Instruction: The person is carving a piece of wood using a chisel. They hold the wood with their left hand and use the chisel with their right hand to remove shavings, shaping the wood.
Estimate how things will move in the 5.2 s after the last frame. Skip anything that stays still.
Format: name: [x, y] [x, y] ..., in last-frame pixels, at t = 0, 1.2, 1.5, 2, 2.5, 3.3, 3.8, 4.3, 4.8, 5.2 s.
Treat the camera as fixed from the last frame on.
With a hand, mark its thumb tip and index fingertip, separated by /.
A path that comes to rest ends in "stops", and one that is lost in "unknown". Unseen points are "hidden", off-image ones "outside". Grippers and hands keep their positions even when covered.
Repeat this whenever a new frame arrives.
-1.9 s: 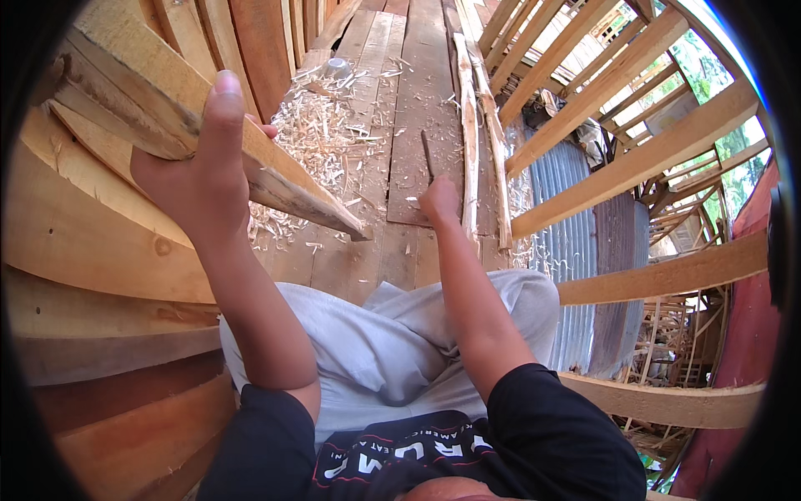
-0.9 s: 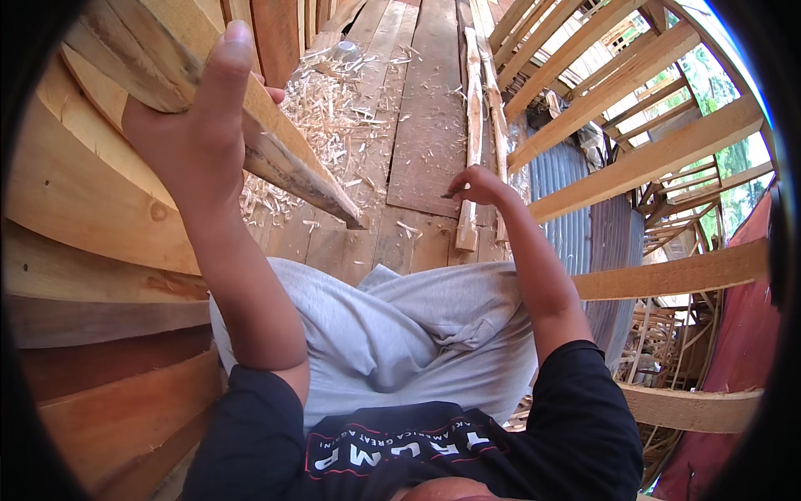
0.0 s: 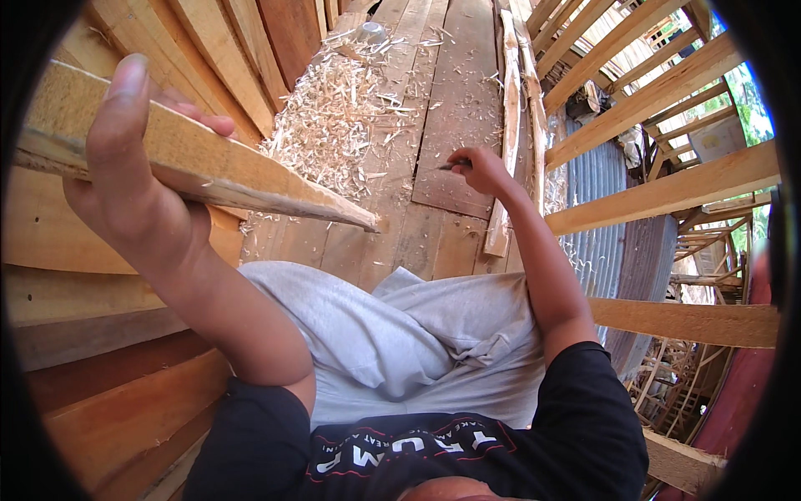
tapered wooden plank: [219, 169] [225, 177] [217, 180] [222, 173] [216, 180] [208, 188] [207, 198] [212, 190] [213, 180] [208, 189]
thin metal carving blade: [451, 165] [452, 192] [451, 182] [444, 149] [411, 162] [397, 188] [395, 213] [389, 177] [423, 166] [415, 200]
left hand: [137, 71]/[162, 90] [140, 67]/[150, 97] [132, 68]/[147, 98] [153, 66]/[164, 96] [140, 69]/[155, 95] [123, 80]/[142, 111] [99, 105]/[133, 120] [118, 86]/[137, 118] [138, 75]/[149, 103] [116, 87]/[137, 116]
right hand: [458, 174]/[451, 169] [462, 186]/[454, 180] [461, 177]/[453, 174] [464, 157]/[458, 156] [443, 168]/[435, 163] [428, 182]/[421, 179] [419, 193]/[415, 188] [419, 182]/[415, 175] [452, 163]/[445, 161] [444, 185]/[434, 184]

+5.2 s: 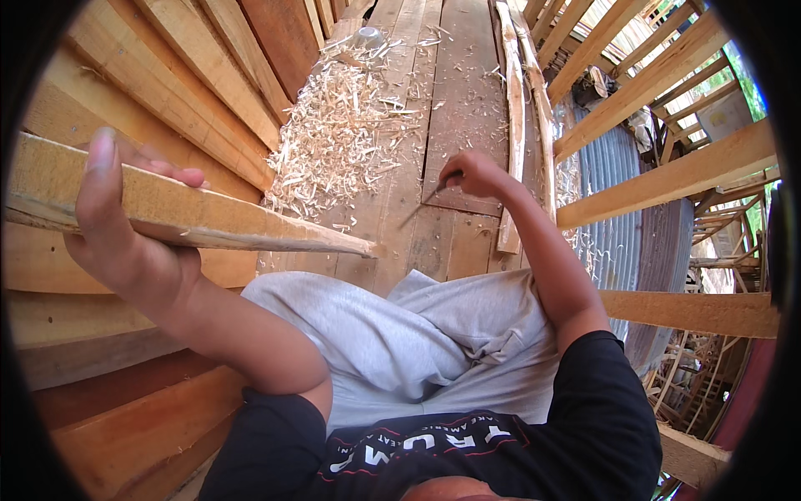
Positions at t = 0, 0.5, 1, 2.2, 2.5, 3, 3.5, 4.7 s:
tapered wooden plank: [206, 215] [210, 213] [217, 211] [232, 186] [244, 184] [243, 185] [258, 173] [258, 171]
thin metal carving blade: [424, 202] [465, 205] [454, 145] [519, 145] [534, 146] [523, 139] [465, 134] hidden
long pale wooden stick: [516, 116] [516, 116] [516, 116] [516, 108] [530, 110] [536, 115] stops
left hand: [110, 134]/[135, 156] [102, 137]/[136, 161] [104, 131]/[141, 161] [186, 87]/[186, 97] [191, 86]/[188, 93] [191, 86]/[185, 87] [209, 77]/[198, 72] [210, 73]/[205, 80]
right hand: [452, 185]/[442, 184] [471, 198]/[462, 196] [483, 150]/[480, 148] [512, 170]/[522, 170] [531, 171]/[535, 172] [514, 163]/[524, 156] [479, 160]/[481, 150] [459, 177]/[463, 178]

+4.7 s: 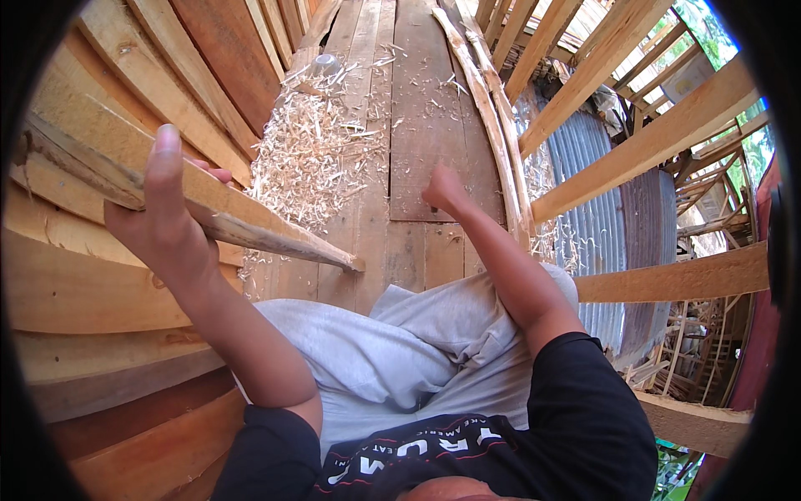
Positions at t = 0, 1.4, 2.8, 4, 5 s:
tapered wooden plank: [223, 210] [232, 202] [246, 168] [251, 161] [242, 154]
thin metal carving blade: hidden hidden [470, 109] [452, 116] [386, 96]
left hand: [172, 130]/[170, 134] [186, 103]/[178, 109] [206, 105]/[202, 110] [215, 98]/[215, 102] [193, 95]/[202, 119]
right hand: [428, 190]/[432, 190] [414, 233]/[412, 236] [474, 123]/[475, 120] [450, 126]/[452, 127] [411, 110]/[407, 111]

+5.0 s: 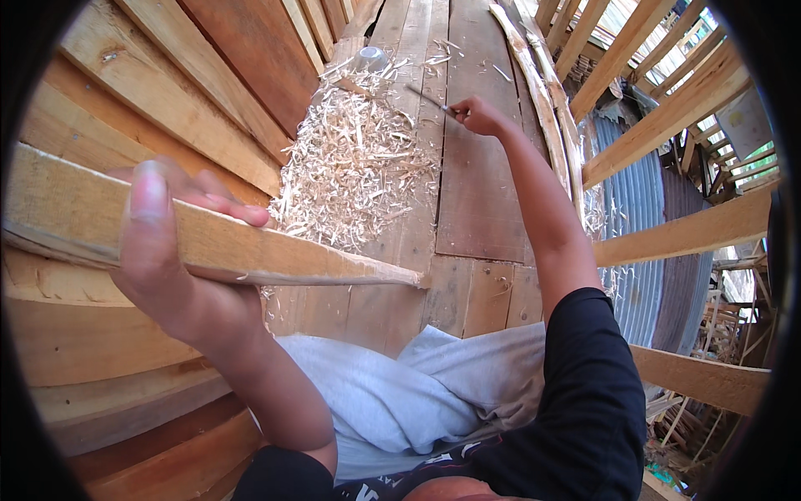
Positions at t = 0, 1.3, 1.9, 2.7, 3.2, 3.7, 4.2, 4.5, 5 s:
tapered wooden plank: [232, 248] [243, 236] [228, 231] [252, 242] [234, 281] [196, 362] [191, 405] [182, 405] [184, 403]
thin metal carving blade: [433, 101] [408, 102] [432, 132] [413, 174] [400, 204] [409, 200] [430, 243] [425, 246] [417, 251]
left hand: [141, 169]/[169, 191] [137, 159]/[165, 172] [181, 145]/[180, 140] [196, 134]/[192, 122] [147, 189]/[172, 181] [79, 288]/[97, 256] [54, 344]/[80, 315] [58, 350]/[74, 306] [61, 353]/[76, 303]
right hand: [461, 120]/[456, 120] [430, 108]/[425, 110] [435, 159]/[438, 158] [399, 217]/[405, 216] [399, 227]/[403, 226] [396, 239]/[415, 203] [416, 283]/[418, 275] [403, 296]/[403, 292] [399, 281]/[403, 276]

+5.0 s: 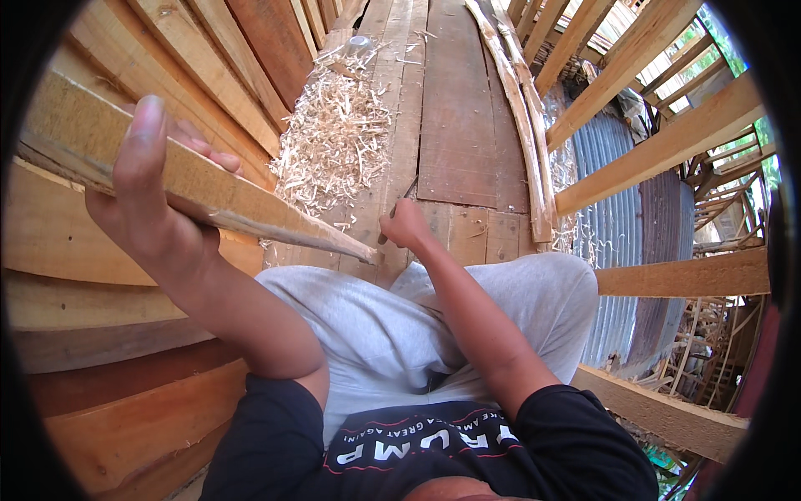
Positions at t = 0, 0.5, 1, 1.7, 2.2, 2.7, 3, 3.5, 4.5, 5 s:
tapered wooden plank: [225, 197] [216, 199] [217, 190] [276, 137] [300, 115] [290, 112] [302, 112] [309, 115] [295, 113] [293, 116]
thin metal carving blade: [403, 199] [389, 169] [372, 165] [426, 144] [393, 159] [394, 173] [403, 177] [398, 173] [406, 175] [398, 170]
left hand: [147, 114]/[169, 103] [128, 117]/[152, 128] [143, 106]/[159, 131] [247, 59]/[238, 69] [272, 48]/[241, 56] [251, 48]/[245, 67] [275, 50]/[267, 71] [277, 55]/[267, 70] [261, 57]/[250, 72] [259, 60]/[254, 78]
right hand: [387, 225]/[391, 224] [378, 208]/[389, 182] [367, 202]/[374, 194] [439, 163]/[438, 155] [407, 181]/[409, 206] [408, 161]/[411, 192] [419, 176]/[420, 188] [414, 170]/[420, 189] [422, 172]/[424, 191] [420, 175]/[424, 192]

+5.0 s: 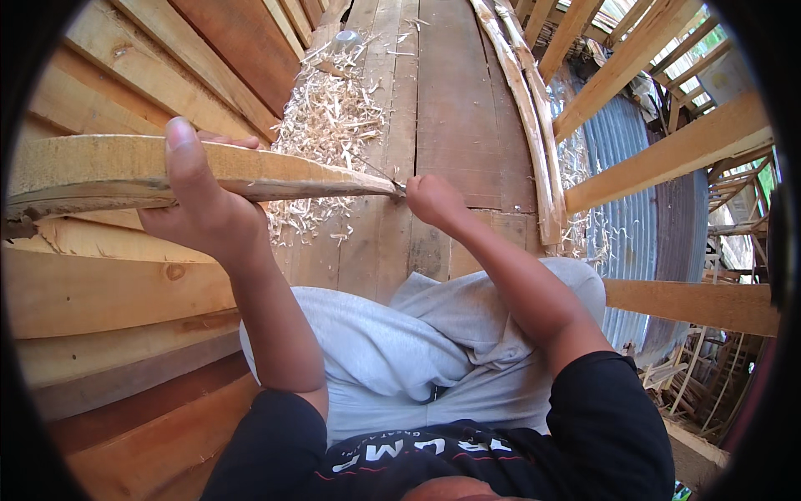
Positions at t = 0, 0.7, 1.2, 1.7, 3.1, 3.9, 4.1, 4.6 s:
tapered wooden plank: [238, 170] [229, 175] [240, 173] [239, 174] [220, 175] [233, 183] [232, 186] [233, 173]
thin metal carving blade: [388, 178] [359, 180] [391, 178] [391, 185] [384, 184] [401, 188] [368, 185] [377, 172]
left hand: [182, 124]/[193, 132] [167, 125]/[144, 128] [176, 128]/[156, 130] [184, 116]/[158, 120] [174, 135]/[178, 141] [182, 136]/[198, 147] [196, 140]/[197, 140] [174, 132]/[168, 131]
right hand: [411, 182]/[418, 199] [389, 173]/[396, 195] [405, 179]/[412, 197] [409, 174]/[415, 192] [399, 179]/[411, 205] [417, 183]/[424, 202] [398, 181]/[404, 200] [399, 172]/[403, 196]

